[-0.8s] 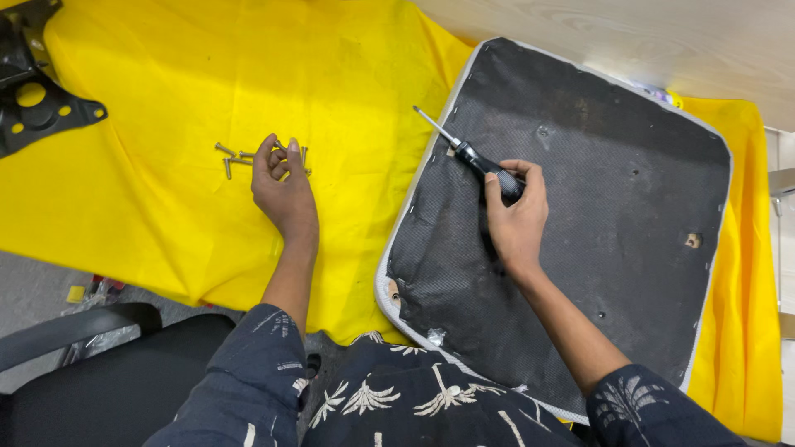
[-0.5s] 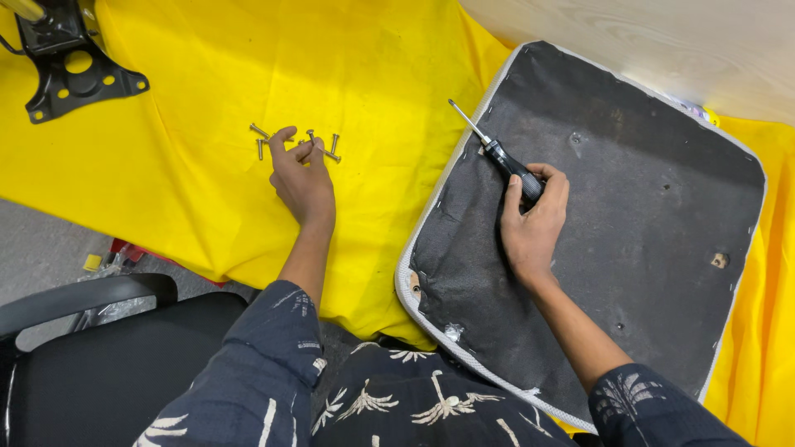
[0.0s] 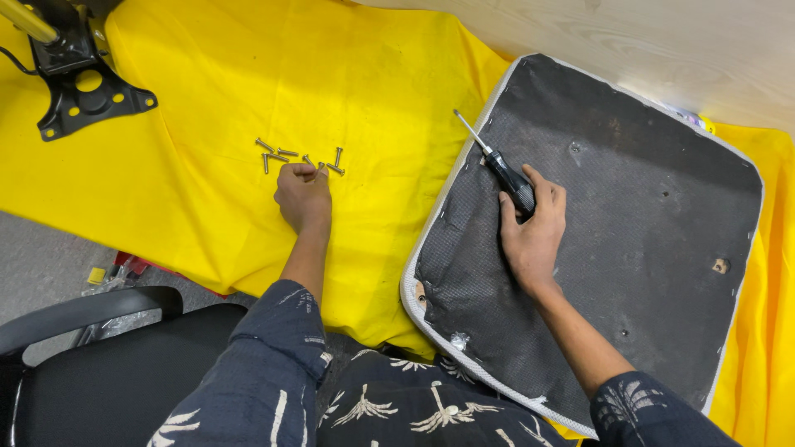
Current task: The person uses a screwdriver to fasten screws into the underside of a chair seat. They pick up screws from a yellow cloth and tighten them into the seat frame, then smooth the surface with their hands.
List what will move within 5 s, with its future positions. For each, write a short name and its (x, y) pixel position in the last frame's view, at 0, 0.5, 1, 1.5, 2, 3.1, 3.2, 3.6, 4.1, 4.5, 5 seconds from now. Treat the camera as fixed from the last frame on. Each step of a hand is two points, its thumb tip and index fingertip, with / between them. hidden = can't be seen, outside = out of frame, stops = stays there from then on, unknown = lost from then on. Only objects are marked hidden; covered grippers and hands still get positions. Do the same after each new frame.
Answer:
black-handled screwdriver: (496, 160) (482, 165) (486, 174) (437, 226) (374, 231) (370, 221) (373, 225) (373, 255) stops
left hand: (323, 171)/(310, 173) (333, 184)/(324, 176) (385, 197)/(379, 187) (434, 222)/(431, 224) (380, 239)/(360, 224) (382, 255)/(376, 215) (387, 254)/(385, 220) (473, 285)/(469, 232) (456, 305)/(445, 254) (457, 299)/(443, 256) (467, 296)/(456, 251)
right hand: (504, 194)/(526, 166) (466, 201)/(499, 165) (479, 209)/(504, 180) (433, 253)/(434, 227) (440, 355)/(480, 270) (438, 323)/(488, 263) (438, 304)/(489, 254) (468, 295)/(506, 255) (527, 312)/(562, 274) (526, 324)/(569, 286) (526, 318)/(562, 284)

